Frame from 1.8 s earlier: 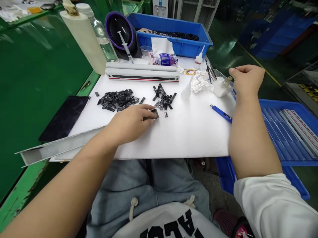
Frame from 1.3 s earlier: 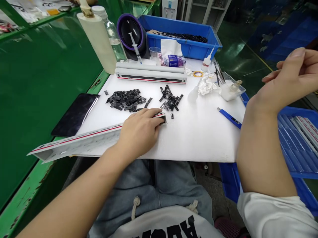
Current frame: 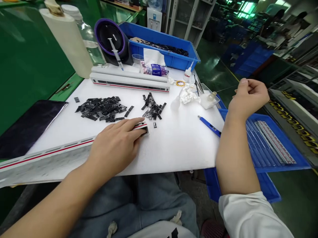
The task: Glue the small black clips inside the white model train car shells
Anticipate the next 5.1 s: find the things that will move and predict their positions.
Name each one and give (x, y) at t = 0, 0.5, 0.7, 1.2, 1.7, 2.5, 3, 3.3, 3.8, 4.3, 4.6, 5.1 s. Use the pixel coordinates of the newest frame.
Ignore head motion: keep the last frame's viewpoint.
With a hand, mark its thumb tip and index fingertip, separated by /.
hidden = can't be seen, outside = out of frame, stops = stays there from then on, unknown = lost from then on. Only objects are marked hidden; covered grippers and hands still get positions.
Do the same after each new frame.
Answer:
white model train car shell with red stripe: (72, 155) (59, 155) (68, 149) (71, 144) (71, 149) (73, 151) (72, 152) (73, 152) (146, 137) (148, 139) (154, 136) (124, 139)
thin metal applicator rod: (225, 89) (217, 94) hidden hidden hidden hidden hidden hidden hidden hidden hidden hidden
small black clip: (155, 125) (155, 125) (155, 125) (156, 125) (156, 126) (155, 125) (155, 125) (159, 124) (200, 90) (174, 96) hidden hidden
left hand: (142, 136)/(146, 133) (142, 134)/(146, 133) (141, 133)/(147, 133) (141, 129)/(146, 130) (141, 134)/(145, 131) (142, 139)/(143, 133) (142, 139)/(143, 133) (139, 141)/(140, 134) (185, 164)/(187, 151) (98, 158)/(92, 129) (106, 145)/(102, 123) (103, 148)/(102, 132)
right hand: (223, 81)/(221, 85) (220, 87)/(220, 81) (198, 92)/(196, 90) (160, 126)/(156, 125) (158, 127)/(156, 125) (158, 127)/(155, 124) (158, 127)/(155, 126) (161, 121)/(160, 125) (207, 88)/(205, 90) (180, 98)/(177, 98) (106, 142)/(102, 144) (103, 140)/(82, 136)

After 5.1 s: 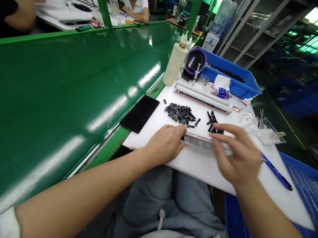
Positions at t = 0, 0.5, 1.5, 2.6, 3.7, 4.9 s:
white model train car shell with red stripe: (206, 143) (219, 145) (215, 145) (226, 152) (228, 153) (229, 153)
small translucent squeeze bottle: (238, 127) (238, 127) (233, 113) (212, 132) stops
left hand: (184, 142)/(188, 131) (181, 142)/(180, 142) (191, 143)/(181, 140) (191, 142)/(184, 136) (191, 142)/(182, 138) (191, 142)/(182, 138)
right hand: (213, 141)/(207, 135) (241, 130)/(249, 120) (244, 110)/(235, 114) (204, 130)/(199, 136) stops

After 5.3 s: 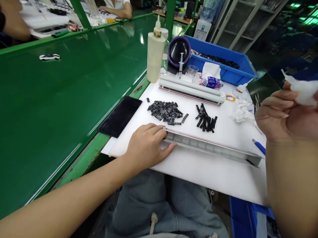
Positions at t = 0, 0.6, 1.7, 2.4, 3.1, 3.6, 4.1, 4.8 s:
white model train car shell with red stripe: (209, 147) (204, 145) (202, 144) (212, 148) (213, 159) (208, 152) (205, 147) (211, 155)
thin metal applicator rod: hidden hidden hidden hidden (167, 146) (250, 129) (308, 116) hidden
small translucent squeeze bottle: (217, 122) (237, 114) (229, 120) stops

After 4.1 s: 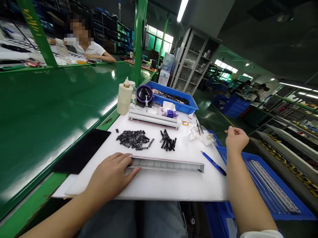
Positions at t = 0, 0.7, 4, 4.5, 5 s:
white model train car shell with red stripe: (166, 164) (165, 167) hidden outside hidden
right hand: (230, 128)/(228, 131) (193, 174)/(193, 160) unknown

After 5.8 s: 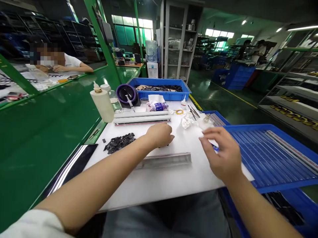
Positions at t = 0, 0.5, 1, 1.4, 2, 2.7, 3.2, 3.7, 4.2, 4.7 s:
small black clip: hidden hidden (172, 132) (178, 133) (179, 134) (178, 138) (171, 156) (164, 174) stops
small black clip: hidden (169, 133) (169, 132) (174, 135) (175, 134) (174, 137) (159, 125) (161, 135) (173, 134) (180, 139)
left hand: (173, 136)/(169, 135) (169, 135)/(168, 135) (171, 132)/(170, 133) (169, 136)/(174, 136) (171, 135)/(174, 135) (170, 136)/(173, 137) (154, 128)/(157, 122) (162, 127)/(161, 124) (169, 134)/(168, 133) (164, 133)/(166, 134)
right hand: (200, 141)/(198, 144) (189, 122)/(185, 125) (175, 128)/(174, 131) (178, 128)/(179, 132) (179, 134)/(180, 134) (178, 138)/(178, 137) (164, 173)/(166, 176) (168, 142)/(167, 137) (175, 132)/(175, 132) (177, 138)/(177, 140)

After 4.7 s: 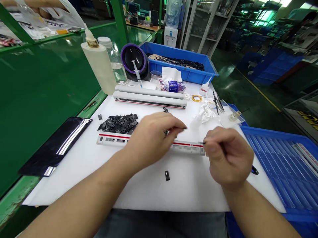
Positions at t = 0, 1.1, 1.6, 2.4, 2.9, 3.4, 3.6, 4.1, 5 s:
small black clip: (205, 142) (175, 171) stops
small black clip: hidden hidden (176, 119) (182, 121) (186, 115) (190, 123) (189, 145) (168, 172) (168, 172)
black strip of clips: hidden hidden hidden (173, 118) (179, 120) (184, 128) (167, 111) (181, 115) (191, 133)
left hand: (180, 126)/(183, 128) (145, 99)/(146, 110) (166, 121)/(174, 115) (174, 123)/(179, 112) (177, 123)/(179, 125) (181, 130)/(182, 134) (168, 115)/(168, 116) (176, 112)/(168, 115) (187, 138)/(191, 139)
right hand: (202, 141)/(203, 145) (171, 131)/(176, 133) (178, 127)/(180, 129) (183, 125)/(182, 125) (189, 113)/(186, 114) (197, 116)/(197, 123) (187, 143)/(188, 150) (182, 133)/(181, 136) (193, 124)/(193, 132)

